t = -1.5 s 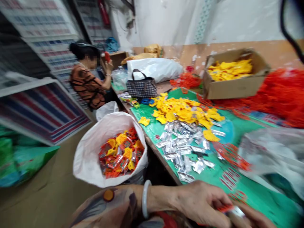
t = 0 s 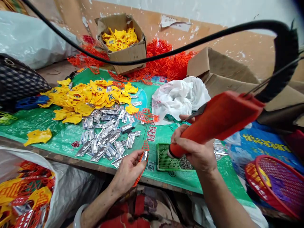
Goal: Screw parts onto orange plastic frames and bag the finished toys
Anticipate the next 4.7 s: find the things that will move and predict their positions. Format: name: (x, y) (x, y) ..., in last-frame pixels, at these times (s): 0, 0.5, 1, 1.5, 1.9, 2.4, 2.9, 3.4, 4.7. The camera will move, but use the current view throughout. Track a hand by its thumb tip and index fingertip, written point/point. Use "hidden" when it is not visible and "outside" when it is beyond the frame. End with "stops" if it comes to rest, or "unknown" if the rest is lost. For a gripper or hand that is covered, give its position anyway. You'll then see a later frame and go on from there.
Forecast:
orange plastic toy car frame: (141, 166) (142, 166) (141, 166) (145, 168) (146, 168) (146, 169) (146, 170) (146, 170) (143, 168)
red electric screwdriver: (216, 122) (204, 127) (200, 128) (204, 127) (227, 125) (217, 128) (219, 132) (219, 133) (207, 131)
silver toy side trim piece: (145, 156) (145, 156) (144, 156) (149, 157) (151, 158) (151, 159) (151, 159) (151, 158) (146, 153)
left hand: (145, 161)/(150, 153) (147, 161)/(150, 154) (146, 161)/(150, 153) (151, 163)/(156, 154) (154, 164)/(158, 155) (156, 163)/(160, 155) (157, 163)/(160, 156) (156, 164)/(159, 156) (151, 158)/(154, 150)
right hand: (174, 138)/(178, 138) (169, 139)/(174, 138) (166, 140)/(171, 140) (169, 139)/(174, 135) (180, 138)/(190, 113) (170, 142)/(182, 114) (172, 145)/(184, 117) (171, 146)/(184, 118) (170, 140)/(174, 138)

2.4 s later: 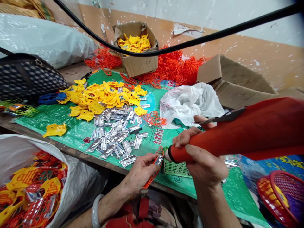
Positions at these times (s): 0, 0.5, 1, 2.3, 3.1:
red electric screwdriver: (240, 134) (240, 139) (241, 140) (221, 138) (211, 137)
silver toy side trim piece: (159, 161) (159, 161) (159, 161) (154, 155) (152, 158)
left hand: (164, 166)/(167, 158) (165, 166)/(168, 159) (164, 166)/(167, 159) (159, 160)/(162, 152) (157, 155)/(156, 151)
right hand: (184, 145)/(198, 119) (186, 149)/(199, 122) (185, 150)/(199, 123) (181, 144)/(185, 142) (174, 144)/(179, 147)

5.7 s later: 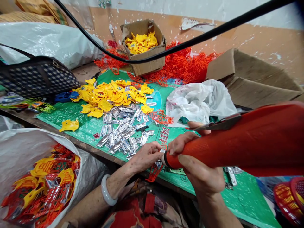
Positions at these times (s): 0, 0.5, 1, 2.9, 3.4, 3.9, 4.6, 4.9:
orange plastic toy car frame: (156, 170) (156, 170) (157, 167) (130, 212) (132, 163) (138, 168) (147, 175) (155, 164)
red electric screwdriver: (240, 142) (241, 147) hidden (243, 77) stops
yellow plastic toy car hood: hidden hidden hidden hidden hidden hidden (152, 155) (161, 160)
silver toy side trim piece: (161, 158) (160, 161) (157, 158) (143, 214) hidden hidden hidden hidden
left hand: (167, 155)/(164, 155) (169, 153)/(168, 154) (164, 153)/(159, 151) (134, 194)/(137, 193) (129, 162)/(136, 158) unknown
right hand: (179, 154)/(186, 137) (174, 158)/(179, 140) unknown

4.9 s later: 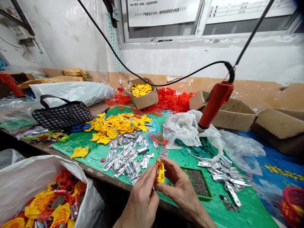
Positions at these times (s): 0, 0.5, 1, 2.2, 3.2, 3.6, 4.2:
orange plastic toy car frame: (156, 175) (154, 180) (153, 181) (155, 220) outside outside (162, 224)
red electric screwdriver: (215, 105) (215, 105) (215, 105) (215, 105) (215, 105) (215, 105) (192, 109)
yellow plastic toy car hood: (161, 172) (175, 182) (174, 182) (159, 183) (163, 194) (163, 194) (164, 191)
left hand: (150, 188)/(159, 165) (160, 198)/(171, 178) (159, 199)/(171, 179) (160, 188)/(162, 198) (165, 201)/(168, 206) (165, 201)/(169, 203) (166, 197)/(170, 199)
right hand: (157, 187)/(159, 162) (171, 204)/(182, 165) (168, 205)/(173, 169) (161, 185)/(155, 170) (220, 157)/(238, 146) (194, 121)/(204, 111) (174, 126)/(179, 115)

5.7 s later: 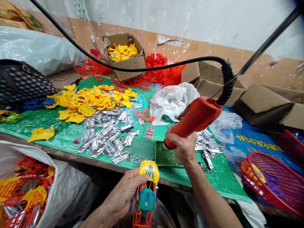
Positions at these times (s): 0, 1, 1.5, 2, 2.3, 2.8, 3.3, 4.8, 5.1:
red electric screwdriver: (194, 120) (218, 132) (213, 133) (217, 142) (219, 139) (201, 121) (198, 122) (227, 136) (226, 146)
right hand: (166, 133)/(169, 133) (165, 152)/(177, 123) (161, 153)/(172, 127) (159, 160)/(166, 155) (164, 158)/(173, 144) (171, 132)/(175, 132) (168, 133)/(171, 133) (178, 154)/(189, 134) (173, 166)/(186, 140)

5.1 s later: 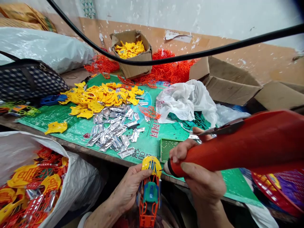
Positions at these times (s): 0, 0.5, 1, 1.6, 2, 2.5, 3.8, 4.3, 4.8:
orange plastic toy car frame: (150, 196) (150, 197) (149, 198) (149, 196) (152, 197) (148, 193) (148, 188) stops
red electric screwdriver: (237, 144) (231, 146) (233, 157) (245, 137) (208, 121) (206, 121) (236, 121) (230, 130) (221, 131)
left hand: (155, 171)/(157, 169) (155, 172)/(158, 170) (156, 174)/(155, 174) (157, 172)/(158, 174) (153, 168)/(157, 174) (151, 166)/(155, 171) (149, 157)/(152, 165) stops
right hand: (180, 162)/(194, 136) (174, 162)/(189, 137) (167, 168)/(173, 161) (182, 146)/(195, 133) (175, 131)/(177, 132) (174, 132)/(177, 131) (184, 138)/(194, 126) (170, 151)/(184, 123) (165, 151)/(172, 143)

